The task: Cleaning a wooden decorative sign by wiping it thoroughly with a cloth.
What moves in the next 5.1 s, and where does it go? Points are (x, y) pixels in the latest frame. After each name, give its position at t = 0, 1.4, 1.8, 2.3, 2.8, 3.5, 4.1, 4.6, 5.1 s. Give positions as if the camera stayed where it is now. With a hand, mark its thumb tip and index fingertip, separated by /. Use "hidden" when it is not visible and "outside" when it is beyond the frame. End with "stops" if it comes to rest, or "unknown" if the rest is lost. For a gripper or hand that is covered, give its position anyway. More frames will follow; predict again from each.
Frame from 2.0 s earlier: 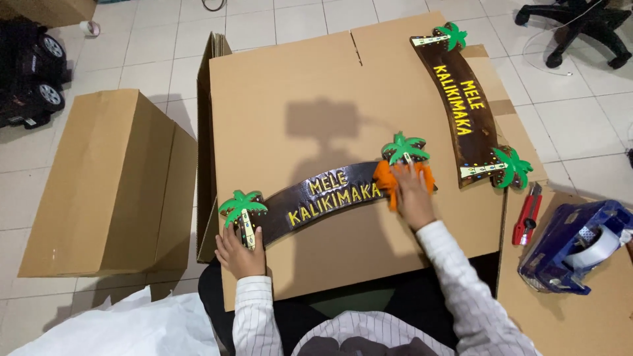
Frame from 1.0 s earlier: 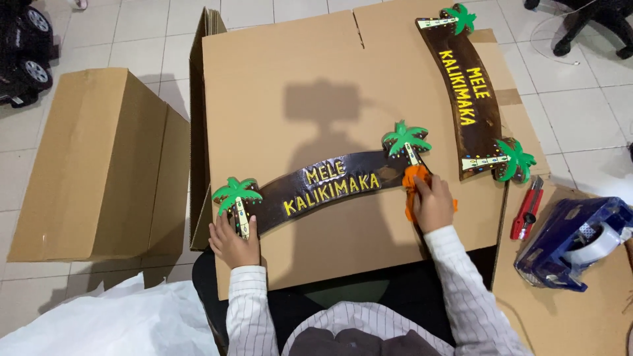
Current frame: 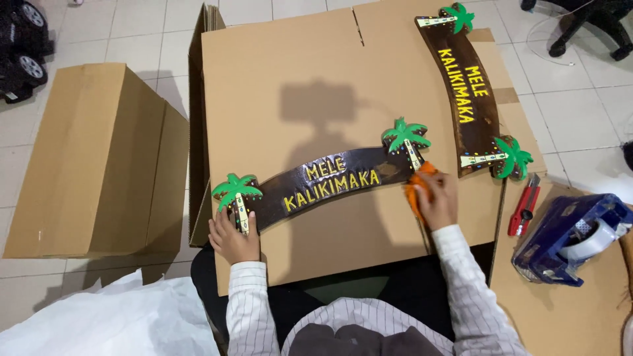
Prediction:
wooden Mele Kalikimaka sign with palm trees: (327, 181) (333, 172) stops
orange cloth: (420, 184) (335, 182) (278, 213) (286, 221) (287, 213) (285, 212) (282, 197) (270, 208) (252, 206)
left hand: (255, 215)/(224, 208) (262, 218)/(231, 204) (247, 221)/(226, 207) (239, 222)/(228, 207) (248, 220)/(232, 207) (249, 220)/(234, 207) (255, 218)/(235, 206) (254, 222)/(228, 208) (252, 223)/(222, 207)
right hand: (416, 185)/(416, 173) (305, 179)/(306, 165) (250, 223)/(241, 204) (261, 231)/(248, 212) (259, 212)/(249, 195) (260, 203)/(256, 187) (254, 189)/(250, 172) (242, 203)/(234, 187) (236, 209)/(233, 199)

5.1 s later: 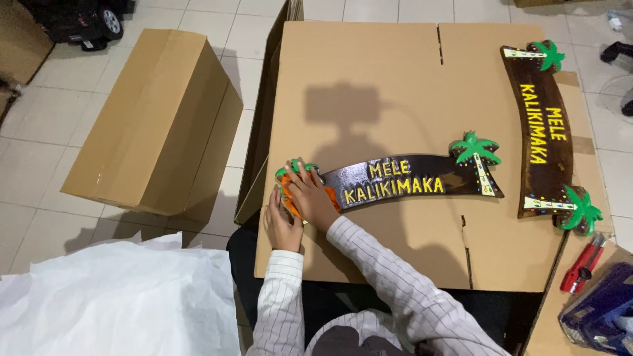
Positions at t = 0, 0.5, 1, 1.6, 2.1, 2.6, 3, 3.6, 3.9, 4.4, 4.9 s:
orange cloth: (302, 195) (295, 188) (304, 189) (308, 196) (305, 203) (311, 209) (322, 180) (448, 174) (397, 169) (365, 174) (477, 183)
left hand: (296, 212)/(272, 189) (297, 210)/(272, 191) (294, 211)/(271, 189) (294, 207)/(274, 187) (280, 206)/(268, 189) (285, 205)/(274, 188) (295, 205)/(287, 192) (293, 207)/(287, 194) (293, 208)/(287, 195) (291, 207)/(286, 195) (296, 203)/(289, 192)
right hand: (286, 194)/(285, 184) (285, 183)/(281, 177) (294, 188)/(286, 180) (301, 192)/(296, 181) (301, 202)/(297, 193) (312, 215)/(299, 209) (316, 176)/(315, 170) (436, 172)/(440, 162) (384, 168)/(390, 152) (354, 176)/(353, 160) (481, 176)/(495, 169)

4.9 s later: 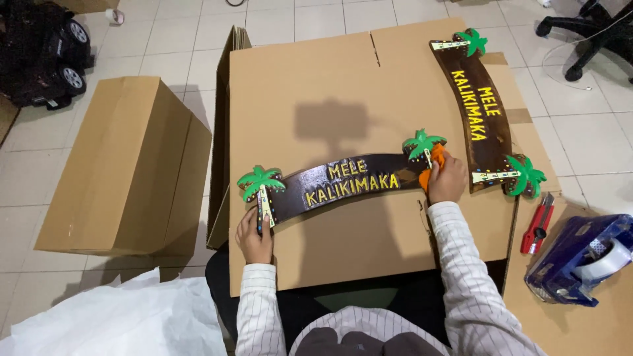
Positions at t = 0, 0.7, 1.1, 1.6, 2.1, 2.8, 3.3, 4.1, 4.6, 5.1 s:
wooden Mele Kalikimaka sign with palm trees: (348, 180) (358, 192) (358, 193) (360, 198) (361, 194) (361, 196) (361, 200) (361, 198) (365, 196) (366, 194)
orange cloth: (433, 168) (455, 175) (492, 169) (475, 158) (479, 166) (476, 151) (472, 158) (428, 180) (435, 167) (339, 205)
left hand: (266, 218)/(259, 209) (286, 224)/(256, 209) (280, 226)/(255, 212) (279, 232)/(257, 218) (280, 228)/(259, 215) (281, 230)/(261, 217) (282, 232)/(261, 219) (283, 226)/(260, 211) stops
right hand: (435, 161)/(446, 152) (468, 169)/(474, 162) (508, 164)/(517, 155) (497, 136)/(486, 148) (503, 144)/(489, 153) (484, 132)/(488, 141) (476, 145)/(483, 147) (413, 167)/(416, 162) (434, 178)/(430, 164) (311, 207)/(302, 194)

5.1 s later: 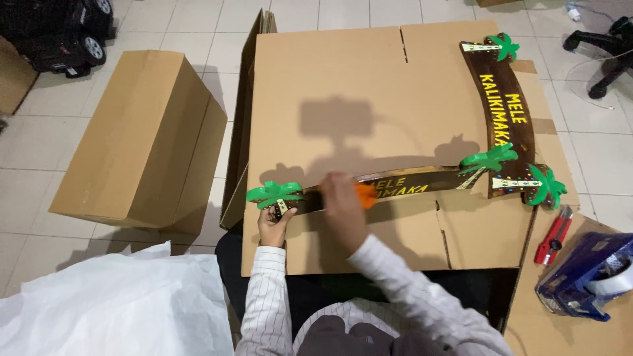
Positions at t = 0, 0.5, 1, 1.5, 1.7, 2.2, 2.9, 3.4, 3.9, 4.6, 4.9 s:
wooden Mele Kalikimaka sign with palm trees: (384, 187) (386, 191) (387, 191) (388, 192) (388, 191) (393, 193) (387, 194) (386, 191) (377, 193) (383, 207) (368, 200)
orange cloth: (360, 194) (300, 185) (302, 198) (286, 195) (288, 194) (278, 199) (285, 220) (330, 190) (449, 181) (471, 242) (458, 242)
left hand: (298, 211)/(280, 200) (297, 215)/(279, 201) (300, 214)/(284, 201) (298, 216)/(286, 206) (299, 216)/(286, 206) (295, 216)/(285, 206) (266, 215)/(256, 214) (299, 213)/(281, 200) (294, 216)/(276, 200) (277, 202)/(271, 191) (250, 200)/(259, 187)
right hand: (332, 194)/(324, 179) (306, 198)/(298, 172) (318, 203)/(300, 196) (292, 208)/(277, 198) (297, 198)/(281, 195) (275, 207)/(268, 210) (261, 236)/(244, 225) (321, 200)/(313, 189) (449, 193)/(450, 174) (506, 211)/(507, 217) (461, 210)/(472, 218)

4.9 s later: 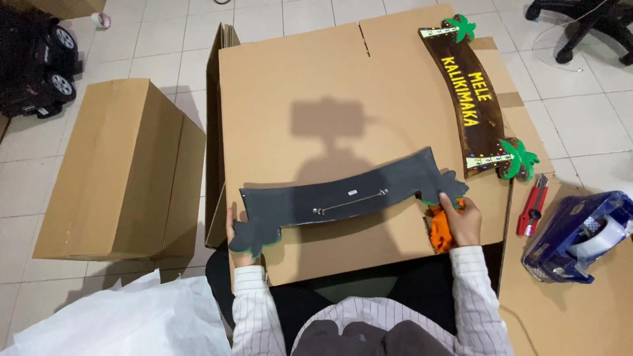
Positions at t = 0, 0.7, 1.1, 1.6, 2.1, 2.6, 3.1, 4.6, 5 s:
wooden Mele Kalikimaka sign with palm trees: (348, 199) (341, 193) (340, 186) (342, 187) stops
orange cloth: (441, 226) (425, 186) (444, 166) (447, 162) (475, 167) (446, 184) (458, 180) (433, 156) (436, 145)
left hand: (231, 216)/(239, 202) (236, 219)/(235, 209) (244, 218)/(237, 208) (250, 216)/(236, 209) (275, 207)/(260, 195) (306, 196)/(282, 174) stops
right hand: (439, 195)/(452, 202) (399, 184)/(395, 166) (412, 150)/(412, 138) (429, 146)/(432, 136) (484, 156)/(483, 152) (426, 171)/(435, 158) (440, 157)/(449, 164) (408, 157)/(412, 138) (412, 139)/(419, 123)

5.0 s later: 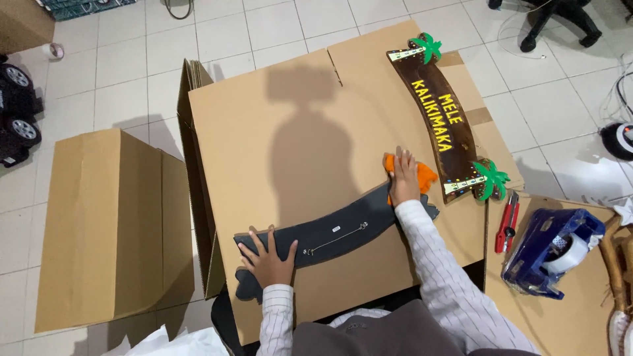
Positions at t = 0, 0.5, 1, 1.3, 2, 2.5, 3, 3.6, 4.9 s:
orange cloth: (413, 175) (414, 201) (420, 199) (423, 220) (369, 211) (374, 212) (415, 192) (417, 196) (397, 207)
stack of flattened cardboard: (197, 180) (197, 180) (197, 180) (197, 180) (197, 180) (197, 180) (197, 180) (196, 179) (209, 202)
left hand: (297, 243)/(270, 228) (297, 244)/(270, 228) (297, 243)/(269, 227) (297, 244)/(270, 227) (298, 244)/(270, 229) (298, 245)/(269, 228) (298, 245)/(270, 229) (206, 252)/(199, 264) (271, 242)/(238, 240)
right hand: (390, 171)/(395, 154) (394, 204)/(396, 186) (399, 203)/(400, 186) (402, 223)/(401, 208) (354, 219)/(340, 201) (357, 225)/(343, 204) (403, 198)/(393, 184) (402, 198)/(395, 186) (379, 218)/(367, 199)

